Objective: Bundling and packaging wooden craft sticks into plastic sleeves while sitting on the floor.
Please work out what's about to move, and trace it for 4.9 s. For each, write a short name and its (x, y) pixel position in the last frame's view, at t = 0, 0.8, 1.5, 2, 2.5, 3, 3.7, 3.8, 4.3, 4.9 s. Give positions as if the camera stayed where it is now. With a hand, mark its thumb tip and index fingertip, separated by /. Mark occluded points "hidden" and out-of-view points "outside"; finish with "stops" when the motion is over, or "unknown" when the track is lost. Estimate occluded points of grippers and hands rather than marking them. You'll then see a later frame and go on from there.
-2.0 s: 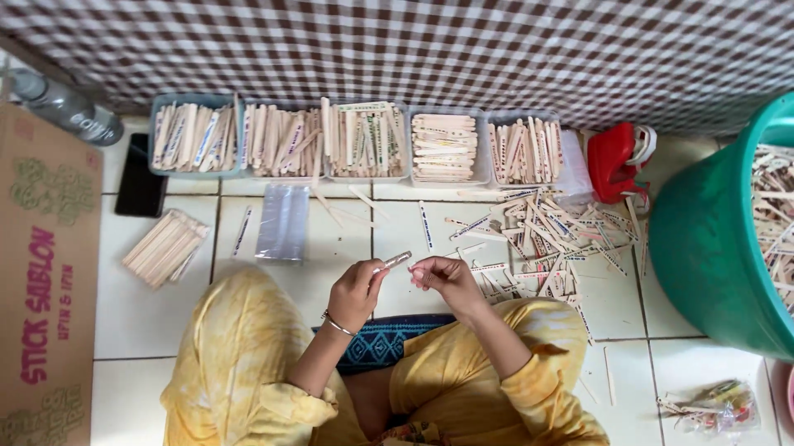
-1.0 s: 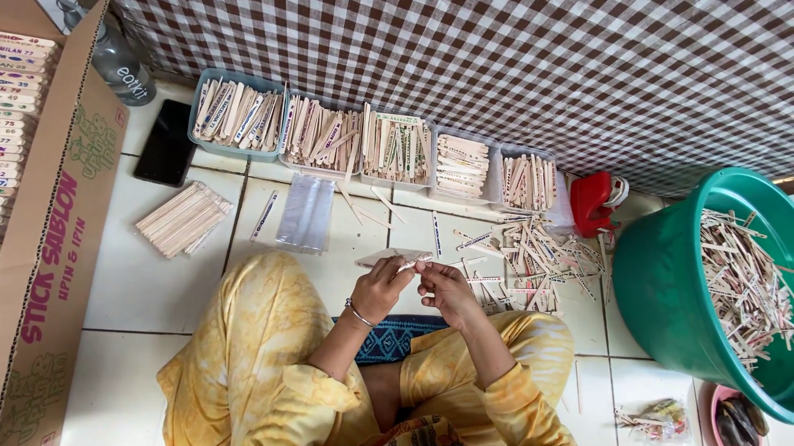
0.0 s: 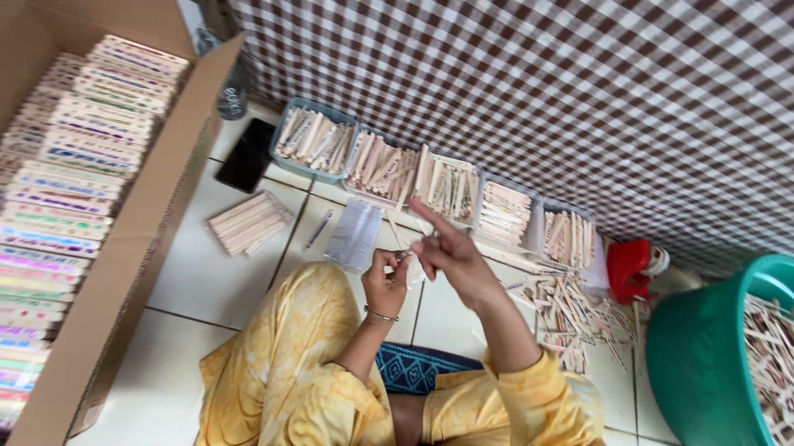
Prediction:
bundle of sticks in a plastic sleeve: (411, 266) (409, 251) (423, 269) (424, 267) (399, 272) (258, 211) (233, 218) stops
left hand: (404, 257)/(391, 269) (398, 254)/(384, 266) (415, 265)/(398, 270) (433, 277)/(400, 261) (391, 297)/(394, 252) (283, 233)/(246, 181) (497, 338)/(507, 287) (504, 334)/(511, 280) (536, 328)/(540, 277) (510, 341)/(523, 336)
right hand: (414, 245)/(412, 205) (416, 258)/(418, 262) (437, 277)/(453, 265) (450, 279)/(450, 276) (432, 288)/(428, 274) (619, 408)/(631, 400) (583, 355)/(593, 337) (598, 344)/(616, 320) (586, 336)/(598, 331) (552, 300)/(580, 302)

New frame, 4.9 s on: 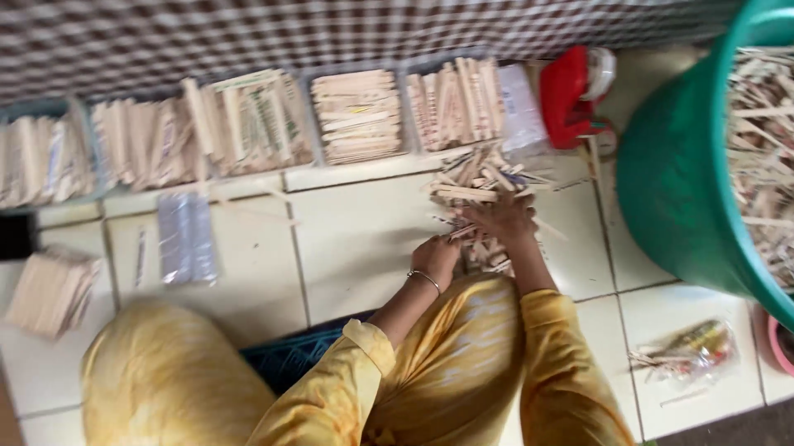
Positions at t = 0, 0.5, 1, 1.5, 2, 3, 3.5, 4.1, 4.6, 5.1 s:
bunch of loose printed craft sticks: (484, 204) (464, 205) (440, 202) (443, 197) (452, 197) (461, 197) (457, 202) (463, 196) (475, 191) (495, 188)
empty clear plastic sleeve: hidden hidden hidden hidden (189, 233) (189, 233) (206, 229) (285, 247) (328, 255) (339, 259)
craft stick with purple lettering: (460, 232) (380, 222) (295, 211) (296, 214) (296, 217) (282, 196) stops
plain wooden craft stick: (275, 192) (275, 192) (286, 198) (287, 198) (284, 213) (247, 219) stops
left hand: (444, 260)/(459, 248) (265, 227)/(269, 222) (276, 222)/(287, 187) (280, 209)/(285, 201) (280, 238)/(280, 227) (240, 240)/(201, 226) (222, 240)/(219, 242) (270, 234)/(261, 233) (331, 251)/(324, 248) (352, 253)/(326, 217)
right hand: (457, 210)/(507, 186) (466, 237)/(485, 177) (460, 231)/(434, 164) (456, 233)/(447, 158) (454, 232)/(475, 198) (467, 225)/(488, 203) (461, 239)/(467, 208) (462, 218)/(485, 180) (449, 203)/(467, 192) (461, 205)/(481, 189)

